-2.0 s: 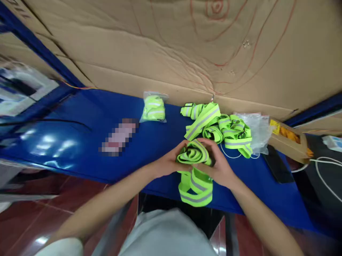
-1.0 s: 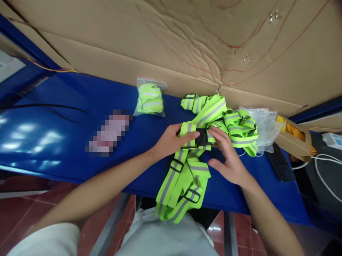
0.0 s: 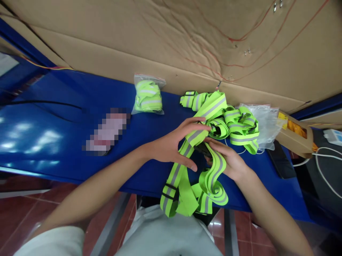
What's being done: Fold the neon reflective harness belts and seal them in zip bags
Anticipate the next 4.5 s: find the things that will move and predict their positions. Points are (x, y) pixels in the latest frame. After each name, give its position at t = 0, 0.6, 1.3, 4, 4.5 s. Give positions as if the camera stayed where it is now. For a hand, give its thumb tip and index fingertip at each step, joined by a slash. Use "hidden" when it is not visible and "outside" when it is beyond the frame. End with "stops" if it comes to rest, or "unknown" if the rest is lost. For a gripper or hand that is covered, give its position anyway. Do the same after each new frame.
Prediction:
neon reflective harness belt: (193, 171) (185, 168) (187, 181) (199, 163) (200, 171)
left hand: (198, 170)/(212, 132) (192, 121)/(190, 123) (194, 150)/(208, 144) (127, 113)/(115, 94) (204, 183)/(210, 167)
right hand: (208, 143)/(202, 140) (204, 157)/(202, 146) (206, 150)/(202, 145) (309, 168)/outside (231, 175)/(237, 157)

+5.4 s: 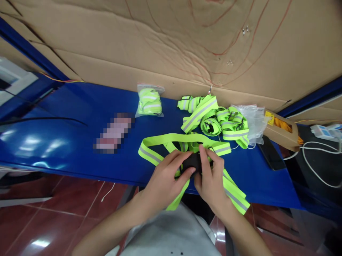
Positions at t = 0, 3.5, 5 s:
neon reflective harness belt: (191, 160) (213, 225) (184, 165)
left hand: (191, 166)/(194, 154) outside/(232, 234) (194, 168)/(203, 170)
right hand: (199, 167)/(202, 147) (212, 207)/(210, 209) (197, 136)/(196, 146)

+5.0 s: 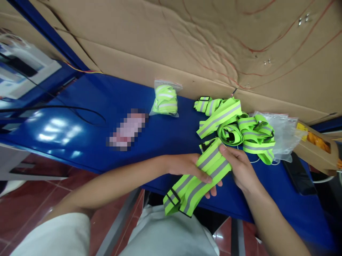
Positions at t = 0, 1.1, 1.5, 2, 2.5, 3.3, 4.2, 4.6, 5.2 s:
neon reflective harness belt: (200, 178) (199, 183) (204, 184) (195, 186) (202, 175) (195, 182) (206, 173) (219, 158) (228, 149)
left hand: (214, 186)/(222, 188) (212, 188)/(224, 192) (214, 197)/(220, 201) (212, 189)/(221, 185) (215, 186)/(223, 183) (214, 181)/(217, 187) (218, 183)/(221, 179) (214, 152)/(211, 146) (210, 145)/(205, 156)
right hand: (218, 147)/(214, 157) (210, 159)/(210, 154) (216, 155)/(212, 151) (204, 170)/(200, 152) (218, 150)/(218, 146) (210, 160)/(203, 150) (210, 155)/(213, 141) (230, 141)/(233, 137) (246, 132)/(242, 128)

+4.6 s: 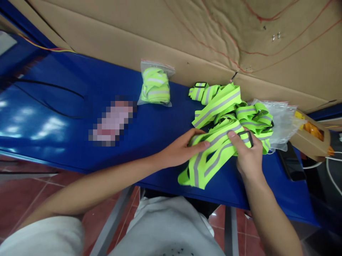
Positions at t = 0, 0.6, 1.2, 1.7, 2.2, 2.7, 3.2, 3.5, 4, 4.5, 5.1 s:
neon reflective harness belt: (216, 151) (227, 141) (216, 153) (215, 157) (218, 153) (220, 153) (211, 157) (211, 155) (208, 151) (225, 143) (216, 139)
left hand: (211, 145)/(208, 138) (208, 137)/(202, 149) (213, 169)/(214, 132) (216, 177)/(219, 157) (218, 183)/(220, 173) (209, 176)/(209, 173) (200, 165)/(192, 170) (205, 168)/(197, 172) (209, 169)/(203, 171) (207, 151)/(200, 148) (215, 160)/(208, 122)
right hand: (229, 132)/(232, 128) (247, 123)/(242, 117) (216, 152)/(225, 132) (214, 155)/(223, 137) (217, 149)/(228, 130) (231, 138)/(228, 132) (221, 136)/(208, 142) (217, 141)/(219, 139) (198, 161)/(203, 134) (226, 139)/(222, 130) (221, 142)/(210, 129)

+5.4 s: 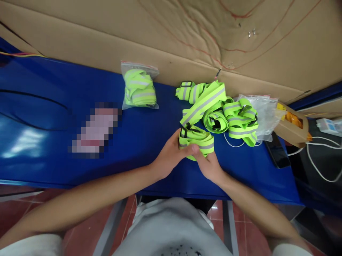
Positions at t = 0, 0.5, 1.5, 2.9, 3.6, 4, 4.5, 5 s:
neon reflective harness belt: (197, 142) (190, 136) (167, 108) (193, 151) (189, 140) (194, 138) (196, 141) (200, 137)
clear zip bag: hidden hidden (208, 137) (211, 112) (206, 111) (203, 97) (195, 105) (182, 115)
left hand: (199, 147)/(195, 129) (191, 133)/(196, 128) (159, 97)/(169, 93) (202, 154)/(199, 137) (194, 135)/(187, 128) (195, 140)/(187, 126) (198, 142)/(196, 127) (201, 140)/(205, 136)
right hand: (192, 147)/(185, 135) (269, 117)/(279, 108) (203, 151)/(203, 143) (211, 148)/(202, 136) (207, 151)/(199, 143) (199, 147)/(197, 132) (201, 152)/(198, 138) (206, 138)/(201, 126)

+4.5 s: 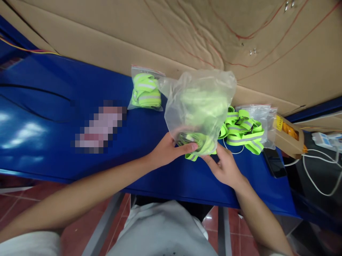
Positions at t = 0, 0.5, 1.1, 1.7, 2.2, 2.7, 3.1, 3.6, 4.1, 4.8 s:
neon reflective harness belt: (198, 144) (202, 140) (193, 144) (188, 134) (184, 129) (187, 131) (185, 131) (188, 137) (187, 151) (179, 163)
clear zip bag: (199, 110) (186, 118) (185, 111) (174, 109) (177, 116) (181, 127) (180, 128) (185, 137) (191, 151) (180, 157)
left hand: (200, 145)/(198, 131) (203, 143)/(206, 140) (200, 144)/(200, 135) (190, 128)/(195, 124) (190, 129)/(199, 131) (191, 132)/(200, 134) (193, 135)/(203, 143) (196, 182)/(200, 165) (193, 167)/(201, 134) (195, 142)/(200, 134)
right hand: (201, 155)/(199, 142) (207, 141)/(203, 131) (199, 140)/(198, 136) (190, 142)/(197, 130) (189, 149)/(197, 135) (191, 140)/(201, 138) (187, 144)/(197, 138) (193, 144)/(196, 133) (198, 173)/(193, 162) (206, 153)/(207, 150)

